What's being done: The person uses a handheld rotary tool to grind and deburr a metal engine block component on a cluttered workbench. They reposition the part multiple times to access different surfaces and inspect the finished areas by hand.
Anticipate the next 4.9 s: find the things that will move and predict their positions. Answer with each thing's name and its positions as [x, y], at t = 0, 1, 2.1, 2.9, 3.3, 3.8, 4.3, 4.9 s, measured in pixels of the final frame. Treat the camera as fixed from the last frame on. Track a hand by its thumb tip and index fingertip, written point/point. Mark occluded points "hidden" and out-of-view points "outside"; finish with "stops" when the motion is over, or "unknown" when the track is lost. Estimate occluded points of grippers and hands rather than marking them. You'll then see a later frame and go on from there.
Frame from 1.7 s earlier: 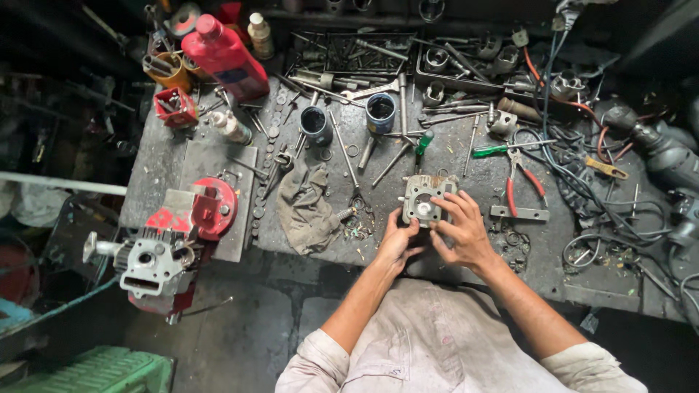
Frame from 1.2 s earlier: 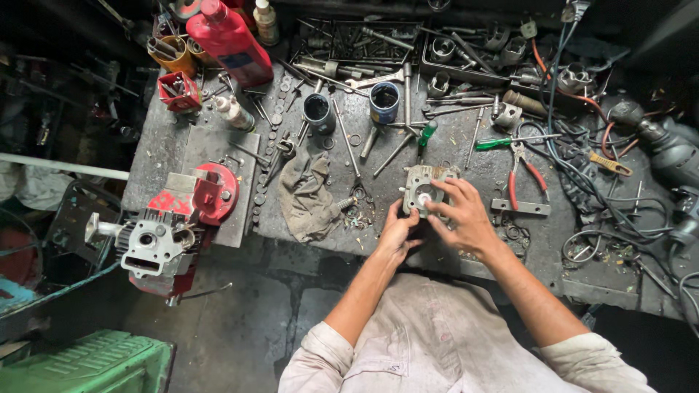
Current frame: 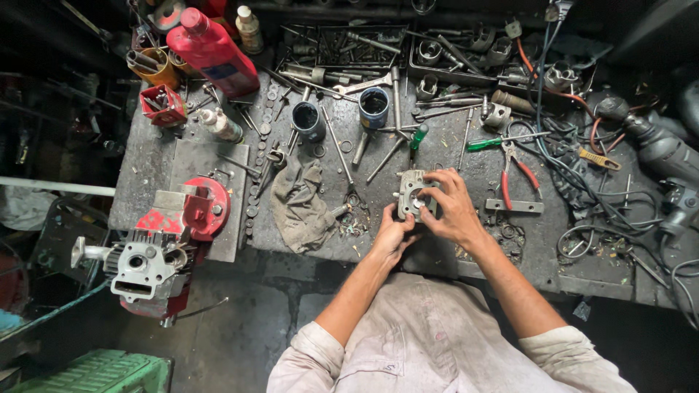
steel engine valve: [418, 203] [419, 205] [421, 201] [430, 201] stops
left hand: [413, 216]/[401, 201] [415, 218]/[401, 203] [416, 218]/[403, 201] [436, 166]/[440, 146] [400, 192]/[383, 182] [414, 209]/[412, 207] stops
right hand: [422, 210]/[423, 196] [423, 212]/[424, 198] [421, 205]/[424, 189] [413, 253]/[411, 231] [454, 216]/[454, 203] [446, 212]/[447, 195] [434, 213]/[438, 199] [434, 209]/[440, 197]

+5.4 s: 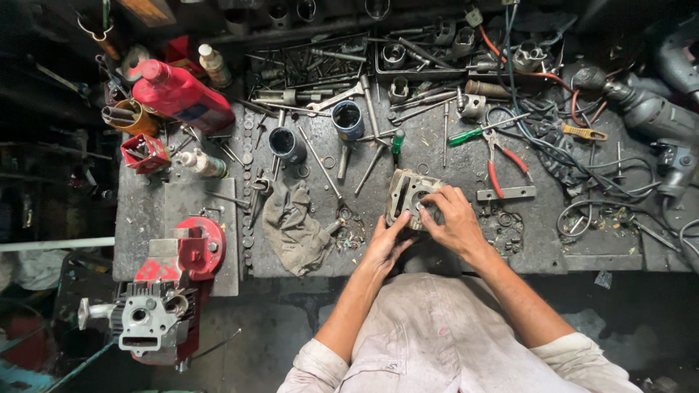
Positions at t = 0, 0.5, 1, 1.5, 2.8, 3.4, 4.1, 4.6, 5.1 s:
grimy aluminium cylinder head: [414, 200] [414, 200] [414, 203] [414, 199] [414, 201] [414, 201] [413, 198] [400, 205] [397, 199]
steel engine valve: [421, 205] [598, 153] [428, 200] [427, 200] [420, 205] [421, 205] [420, 202] [405, 210] [402, 208]
right hand: [422, 212]/[427, 199] [547, 148]/[545, 154] [432, 198]/[439, 193] [433, 215]/[426, 202] [421, 212]/[425, 202] [421, 212]/[425, 202] [429, 219]/[426, 198] [419, 224]/[408, 205] [409, 215]/[406, 208]

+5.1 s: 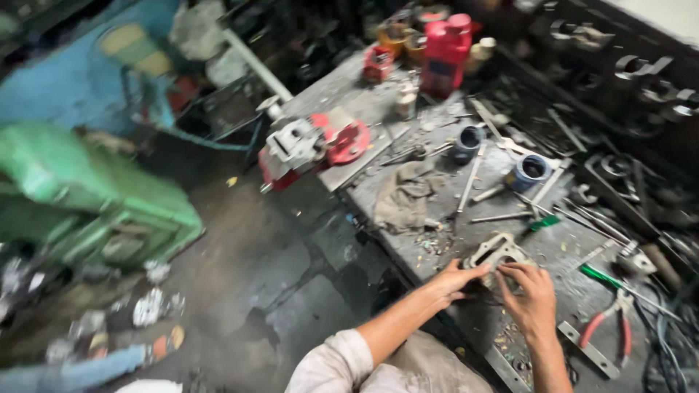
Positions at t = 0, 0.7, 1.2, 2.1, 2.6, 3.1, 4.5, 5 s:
right hand: [498, 277]/[502, 270] [500, 282]/[504, 275] [506, 283]/[511, 276] [507, 289]/[513, 275] [507, 287]/[515, 287] [512, 283]/[519, 278] [498, 276]/[506, 265] [498, 274]/[509, 264]

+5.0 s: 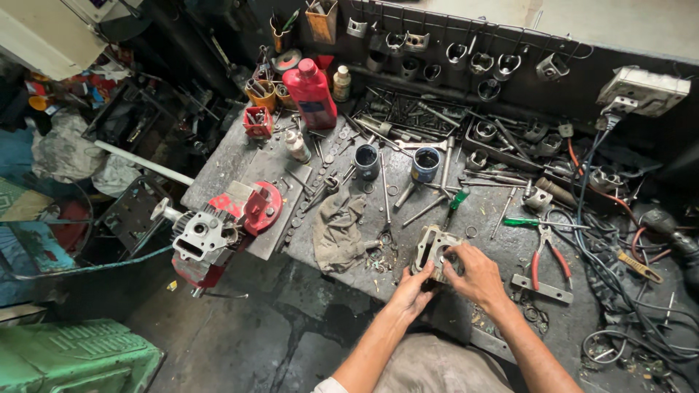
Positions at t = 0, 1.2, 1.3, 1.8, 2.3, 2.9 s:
grimy aluminium cylinder head: [437, 253] [438, 253] [437, 253] [444, 261] [450, 263] [450, 263]
steel engine valve: [443, 257] [445, 257] [445, 255] [488, 260] [537, 280] [522, 305]
left hand: [430, 264]/[423, 257] [429, 263]/[424, 256] [428, 262]/[424, 256] [427, 278]/[408, 255] [481, 221]/[475, 215] [509, 242]/[498, 204]
right hand: [446, 265]/[450, 252] [441, 263]/[449, 250] [444, 256]/[452, 246] [484, 262]/[484, 246] [524, 292]/[529, 271] [518, 314]/[522, 299]

